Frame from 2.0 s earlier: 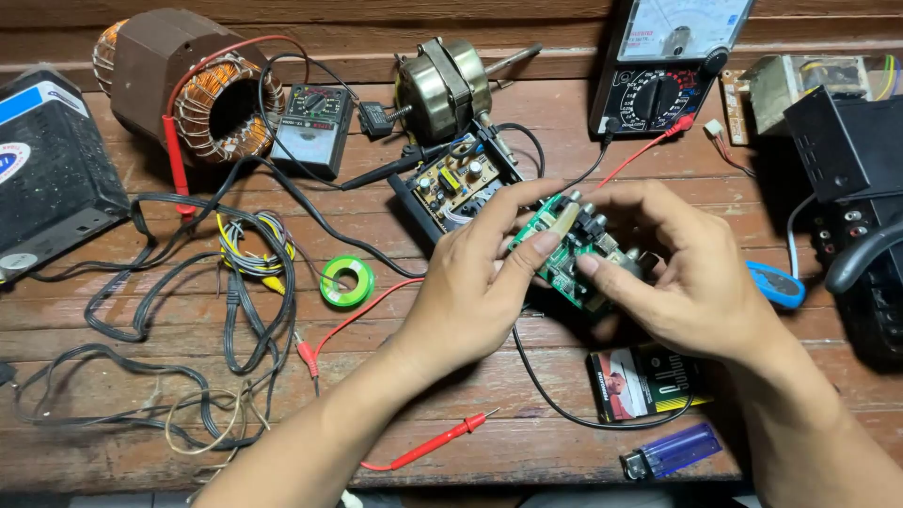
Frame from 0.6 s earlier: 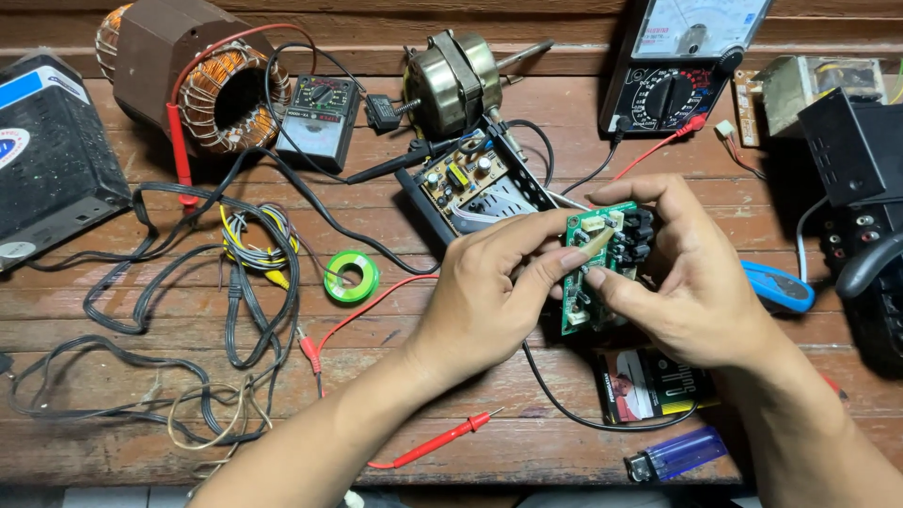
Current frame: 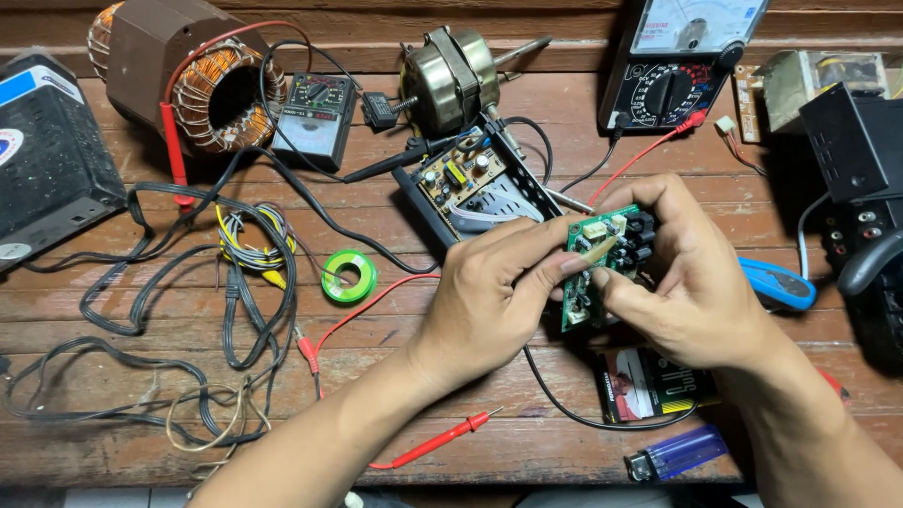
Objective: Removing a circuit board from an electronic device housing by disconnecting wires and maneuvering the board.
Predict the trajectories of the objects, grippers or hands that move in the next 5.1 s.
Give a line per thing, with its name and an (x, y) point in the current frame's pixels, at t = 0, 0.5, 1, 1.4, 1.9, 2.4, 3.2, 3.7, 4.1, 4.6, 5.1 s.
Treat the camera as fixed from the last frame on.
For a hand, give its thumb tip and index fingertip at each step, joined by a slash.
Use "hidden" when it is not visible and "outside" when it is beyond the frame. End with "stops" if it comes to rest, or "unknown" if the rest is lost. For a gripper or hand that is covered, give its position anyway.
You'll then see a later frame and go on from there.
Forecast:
green circuit board: (607, 268) (606, 269) (606, 271) (606, 272) (605, 271) (605, 271) (602, 272) (602, 270) (602, 270) (591, 241) (579, 221)
left hand: (571, 256)/(587, 226) (568, 252)/(584, 227) (574, 248)/(591, 222) (569, 252)/(585, 228) (567, 252)/(584, 230) (570, 248)/(589, 227) (572, 247)/(586, 228) (571, 247)/(585, 225) (572, 246)/(586, 224) (556, 227)/(560, 208) (546, 217)/(541, 200)
right hand: (599, 267)/(607, 212) (603, 267)/(607, 216) (597, 279)/(602, 197) (597, 271)/(600, 212) (605, 268)/(603, 211) (598, 269)/(601, 209) (605, 269)/(594, 203) (604, 268)/(599, 209) (603, 269)/(599, 204) (657, 218)/(716, 160) (576, 307)/(605, 228)

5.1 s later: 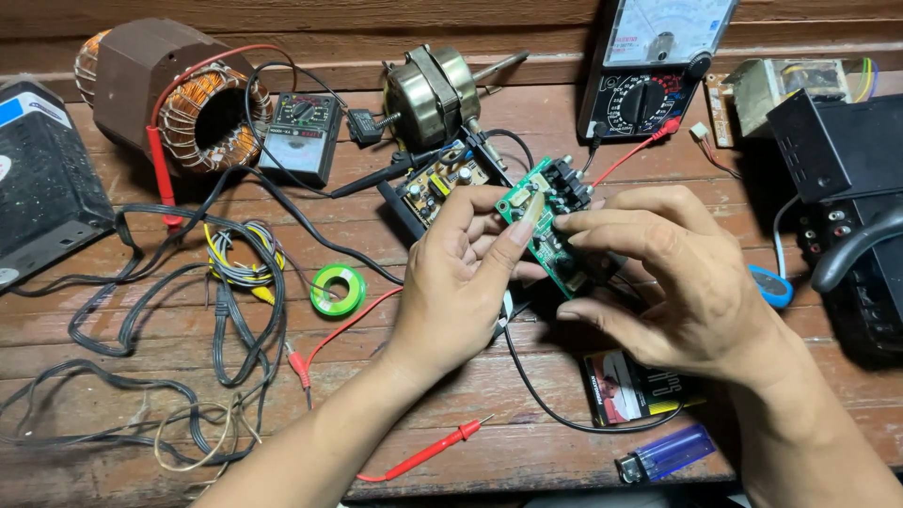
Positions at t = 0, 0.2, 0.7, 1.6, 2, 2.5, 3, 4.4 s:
green circuit board: (559, 230) (557, 233) (557, 234) (620, 252) (606, 268) (598, 268) stops
left hand: (527, 226)/(522, 210) (526, 226)/(521, 216) (526, 229)/(521, 217) (602, 321)/(561, 270) (547, 279)/(582, 256) (552, 288)/(580, 252) (546, 288)/(579, 252) (543, 284)/(572, 248)
right hand: (559, 313)/(583, 236) (565, 325)/(577, 242) (564, 320)/(576, 240) (663, 270)/(664, 208) (625, 265)/(623, 186) (595, 271)/(600, 214) (597, 275)/(607, 235) (594, 279)/(604, 237)

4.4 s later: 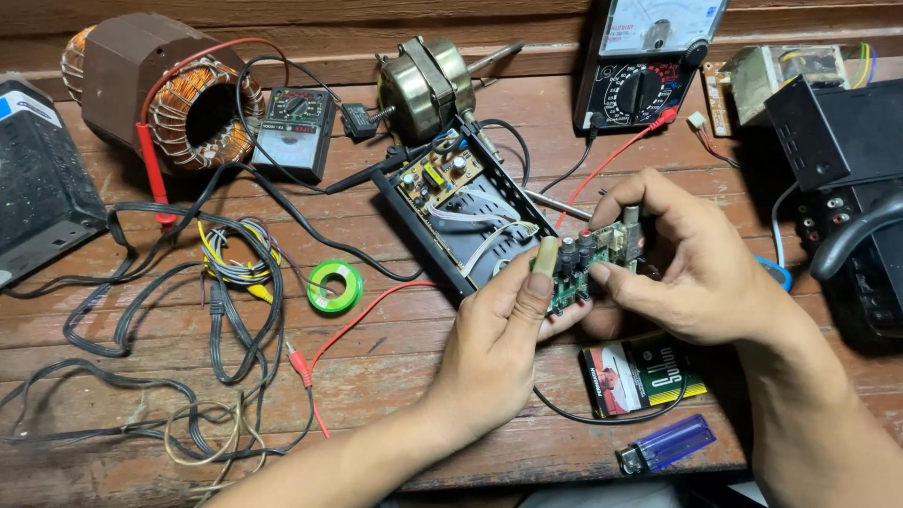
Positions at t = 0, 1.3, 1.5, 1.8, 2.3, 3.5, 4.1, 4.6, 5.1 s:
green circuit board: (593, 262) (635, 197) (583, 207) (593, 216) (589, 241) (591, 252) (583, 243) (547, 240) (553, 256)
left hand: (542, 277)/(571, 240) (479, 249)/(484, 178) (457, 234)/(516, 168) (528, 241)/(536, 192) (535, 242)/(546, 188) (527, 246)/(547, 182) (520, 221)/(539, 179) (492, 200)/(509, 160) (513, 217)/(533, 181)
right hand: (593, 271)/(603, 228) (695, 218)/(746, 169) (660, 246)/(654, 246) (641, 243)/(676, 265) (611, 304)/(628, 206) (604, 340)/(642, 189) (600, 312)/(589, 199) (603, 341)/(597, 229) (594, 321)/(605, 274)

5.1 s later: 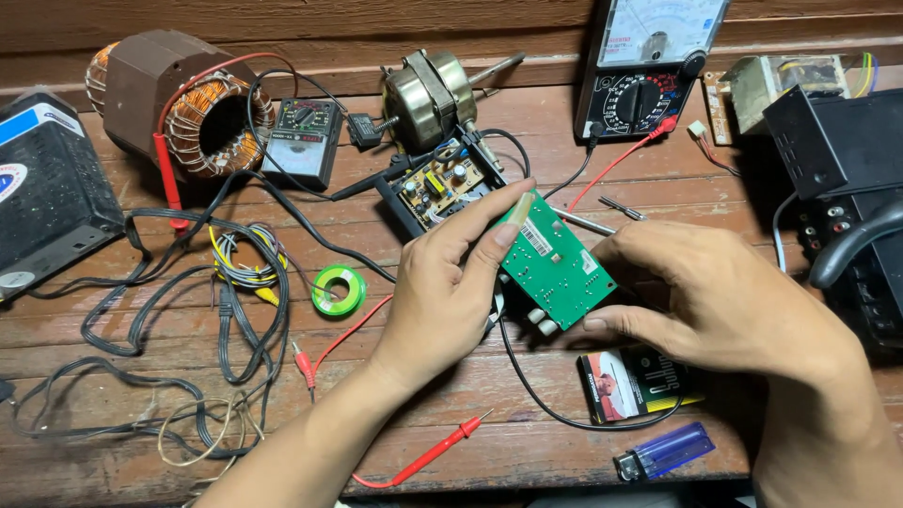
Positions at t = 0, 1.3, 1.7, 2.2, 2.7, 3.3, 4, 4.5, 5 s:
green circuit board: (550, 262) (553, 270) (560, 267) (600, 219) (584, 248) (631, 210) (616, 222) (603, 223) (589, 216)
open black device housing: (457, 199) (457, 199) (457, 199) (457, 199) (457, 199) (457, 199) (477, 232) stops
left hand: (510, 224)/(530, 189) (513, 230)/(530, 194) (509, 228)/(527, 193) (503, 219)/(521, 185) (516, 230)/(528, 202) (389, 146)/(343, 138) (428, 194)/(384, 178) (420, 192)/(383, 179) (389, 179)/(393, 182)
right hand: (591, 326)/(604, 280) (587, 337)/(608, 276) (581, 332)/(578, 224) (646, 248)/(594, 197) (617, 272)/(599, 207) (656, 225)/(662, 188) (637, 222)/(659, 207) (590, 238)/(624, 219) (568, 249)/(587, 247)

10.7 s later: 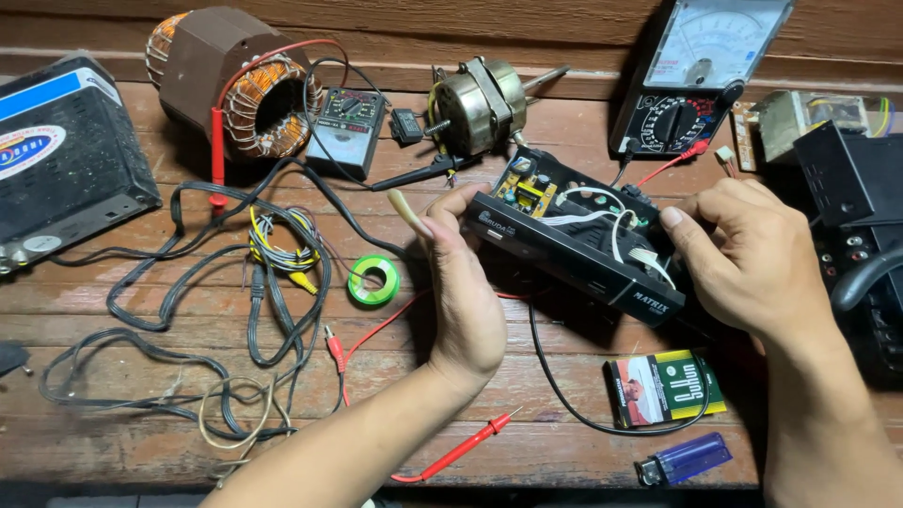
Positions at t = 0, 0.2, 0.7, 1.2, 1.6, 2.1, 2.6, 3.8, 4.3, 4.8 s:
green circuit board: (634, 206) (632, 204) (633, 204) (634, 205) (633, 205) (643, 210) (643, 215) (641, 238) (642, 212) (646, 228)
open black device housing: (576, 234) (574, 236) (574, 235) (574, 237) (575, 236) (576, 237) (564, 242) (531, 274) (530, 237) (550, 202)
left hand: (419, 229)/(484, 190) (418, 230)/(483, 189) (419, 228)/(483, 190) (419, 228)/(485, 189) (421, 229)/(484, 190) (419, 231)/(487, 190) (459, 205)/(473, 184) (460, 187)/(475, 197) (472, 172)/(469, 170) (570, 228)/(540, 179)
right hand: (672, 214)/(685, 234) (668, 214)/(690, 239) (668, 215)/(697, 244) (667, 214)/(696, 241) (667, 214)/(698, 245) (669, 217)/(685, 236) (651, 232)/(673, 247) (660, 287)/(711, 230) (635, 264)/(675, 191) (643, 282)/(714, 180)

